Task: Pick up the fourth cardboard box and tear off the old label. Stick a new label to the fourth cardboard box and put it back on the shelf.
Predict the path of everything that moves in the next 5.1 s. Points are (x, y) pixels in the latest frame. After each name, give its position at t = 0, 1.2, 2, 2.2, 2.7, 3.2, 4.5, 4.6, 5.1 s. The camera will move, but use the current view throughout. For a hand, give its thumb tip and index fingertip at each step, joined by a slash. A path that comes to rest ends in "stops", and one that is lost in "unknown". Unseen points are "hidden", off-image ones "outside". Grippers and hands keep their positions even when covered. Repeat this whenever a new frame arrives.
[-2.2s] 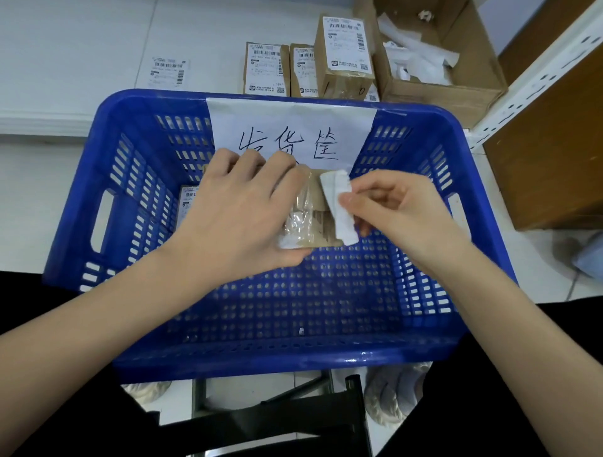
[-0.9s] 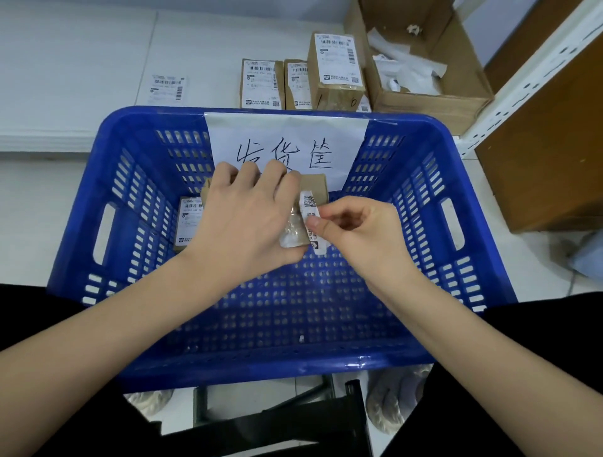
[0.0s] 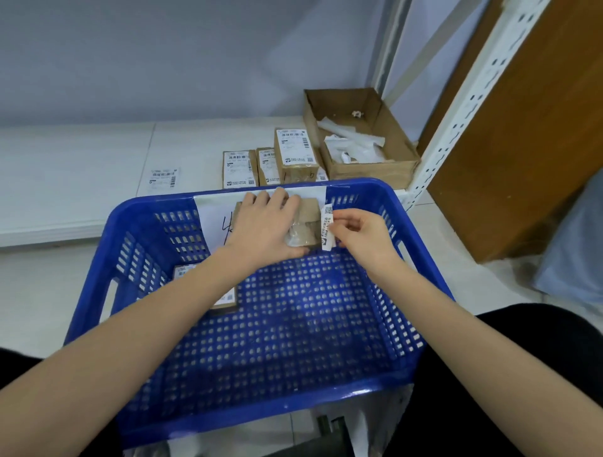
small taped cardboard box: (287, 223) (308, 108) (303, 124) (295, 132) (267, 135) (197, 144) (169, 149) (170, 150) (178, 150)
torn old label strip: (327, 227) (349, 143) hidden hidden hidden hidden hidden hidden hidden
left hand: (309, 249)/(293, 198) (324, 120)/(307, 82) (320, 133)/(303, 97) (313, 142)/(296, 104) (280, 162)/(255, 110) (192, 169)/(175, 110) (163, 189)/(143, 185) (165, 189)/(145, 185) (152, 190)/(140, 187)
right hand: (332, 222)/(328, 213) (354, 148)/(352, 138) (333, 121)/(333, 88) (328, 140)/(319, 91) (271, 164)/(261, 100) (210, 172)/(195, 116) (161, 163)/(172, 135) (162, 164)/(172, 135) (169, 163)/(180, 134)

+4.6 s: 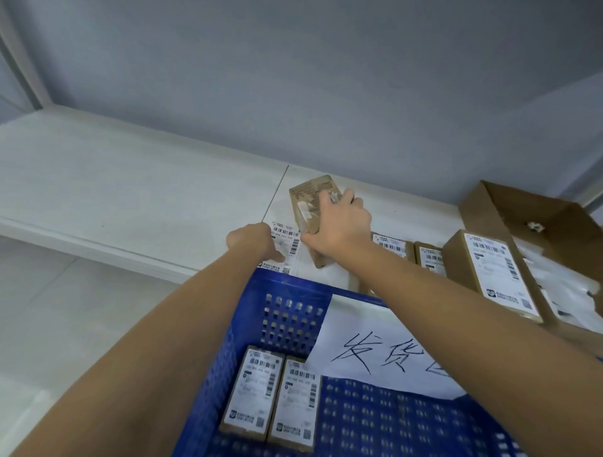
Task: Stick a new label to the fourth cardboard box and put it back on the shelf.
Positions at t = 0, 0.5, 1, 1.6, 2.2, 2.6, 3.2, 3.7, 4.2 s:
small taped cardboard box: (317, 216) (326, 219) (350, 191) (499, 334) outside outside outside outside outside
new white shipping label: (281, 247) (278, 242) (280, 195) (378, 245) outside outside outside outside outside
left hand: (285, 256)/(264, 243) (269, 252)/(257, 244) (275, 211)/(264, 210) (365, 278)/(368, 278) outside outside outside outside outside
right hand: (301, 231)/(325, 198) (309, 232)/(334, 200) (331, 205)/(362, 173) (495, 357)/(544, 285) outside outside outside outside outside

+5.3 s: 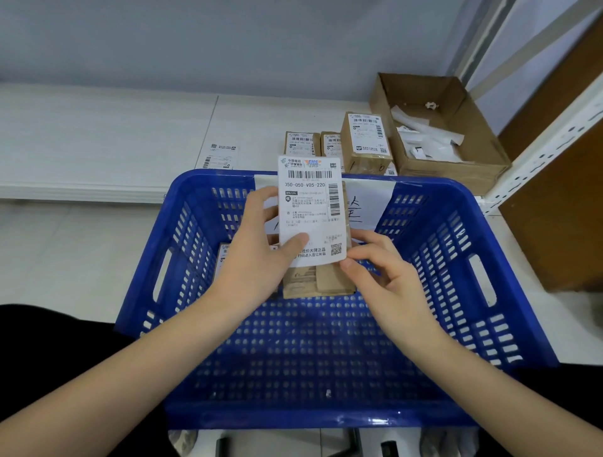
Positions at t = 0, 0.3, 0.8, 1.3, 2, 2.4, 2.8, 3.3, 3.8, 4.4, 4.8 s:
small taped cardboard box: (318, 245) (321, 243) (319, 244) (320, 242) (323, 248) (323, 247) (328, 249) (326, 251) (328, 247) (331, 246) (334, 250)
new white shipping label: (312, 211) (315, 210) (315, 212) (316, 207) (321, 214) (321, 212) (324, 213) (327, 214) (327, 208) (322, 209) (318, 211)
left hand: (305, 233)/(290, 191) (310, 234)/(307, 181) (354, 270)/(333, 225) (338, 250)/(335, 238) (334, 255)/(337, 253) (325, 247)/(333, 245) (333, 254)/(338, 252) (329, 251)/(336, 252) (323, 243)/(329, 242) (319, 235)/(337, 212) (310, 243)/(333, 233)
right hand: (338, 263)/(333, 263) (339, 260)/(333, 257) (339, 264)/(332, 260) (338, 261)/(331, 260) (334, 259)/(336, 268) (341, 262)/(340, 265) (343, 253)/(344, 266) (345, 256)/(363, 247) (342, 250)/(355, 232) (345, 247)/(364, 221) (343, 248)/(362, 227)

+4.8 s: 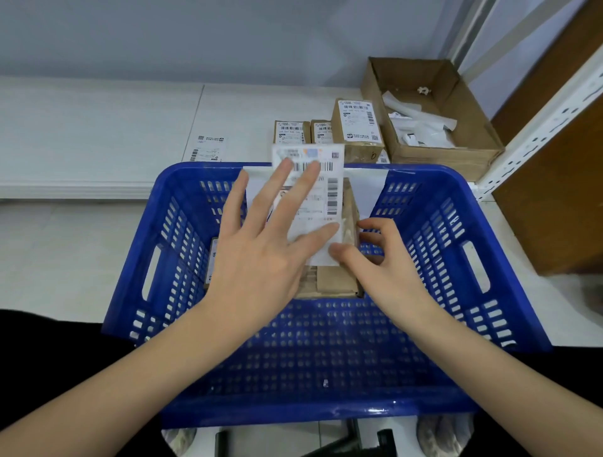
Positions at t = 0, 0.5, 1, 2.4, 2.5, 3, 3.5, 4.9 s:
small taped cardboard box: (325, 242) (322, 253) (315, 260) (307, 256) (310, 259) (313, 259) (317, 259) (354, 247)
new white shipping label: (307, 203) (303, 222) (298, 223) (306, 218) (312, 222) (313, 220) (303, 222) (270, 199)
translucent label backing paper: (326, 251) (323, 253) (312, 260) (315, 265) (318, 271) (315, 265) (316, 257) (349, 231)
left hand: (299, 236)/(323, 225) (334, 253)/(322, 241) (314, 237)/(306, 237) (319, 244)/(315, 216) (325, 251)/(320, 220) (322, 243)/(311, 224) (295, 224)/(291, 224) (242, 192)/(239, 193)
right hand: (333, 240)/(353, 218) (329, 252)/(346, 224) (322, 257)/(342, 231) (338, 238)/(333, 232) (333, 244)/(335, 232) (327, 242)/(345, 232) (329, 241)/(349, 232) (374, 233)/(385, 230)

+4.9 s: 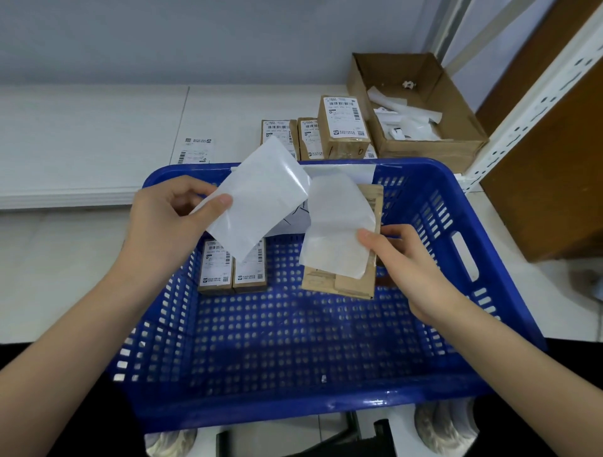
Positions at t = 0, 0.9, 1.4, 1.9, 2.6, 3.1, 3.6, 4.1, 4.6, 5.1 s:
small taped cardboard box: (343, 242) (319, 246) (316, 255) (317, 258) (301, 241) (300, 222) (339, 159) (374, 93) (382, 85) (373, 93)
new white shipping label: (256, 198) (287, 203) (294, 210) (303, 220) (313, 206) (311, 190) (350, 130) (384, 58) (397, 55) (384, 62)
translucent label backing paper: (337, 226) (323, 228) (318, 243) (322, 255) (357, 209) (359, 198) (421, 134) (443, 96) (418, 120) (420, 112)
left hand: (227, 192)/(224, 193) (271, 219)/(283, 226) (276, 224)/(293, 230) (281, 229)/(292, 229) (283, 218)/(281, 202) (280, 198)/(287, 191) (325, 132)/(309, 126) (363, 59)/(344, 58) (375, 55)/(361, 52) (365, 62)/(352, 64)
right hand: (361, 227)/(373, 224) (336, 227)/(345, 221) (323, 233)/(326, 234) (323, 245)/(329, 237) (351, 224)/(345, 226) (356, 214)/(382, 162) (434, 150)/(437, 135) (453, 100)/(460, 92) (425, 123)/(433, 112) (409, 122)/(409, 124)

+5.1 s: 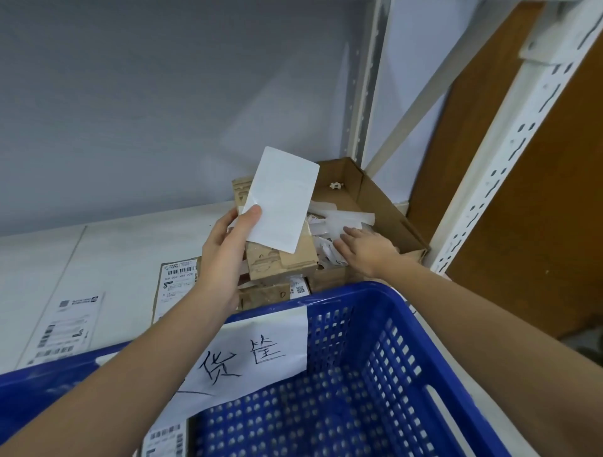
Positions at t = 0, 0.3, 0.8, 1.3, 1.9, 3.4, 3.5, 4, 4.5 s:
small taped cardboard box: (275, 234) (274, 239) (259, 276) (190, 431) outside outside outside outside outside
new white shipping label: (280, 199) (278, 206) (261, 242) (203, 378) outside outside outside outside outside
translucent label backing paper: (347, 227) (347, 226) (339, 239) stops
left hand: (252, 206)/(244, 204) (249, 214)/(241, 211) (227, 250)/(218, 245) (145, 405)/(149, 374) outside outside outside outside outside
right hand: (336, 240)/(340, 237) (342, 242)/(346, 240) (331, 238)/(326, 251) (233, 400)/(219, 383) outside outside outside outside outside

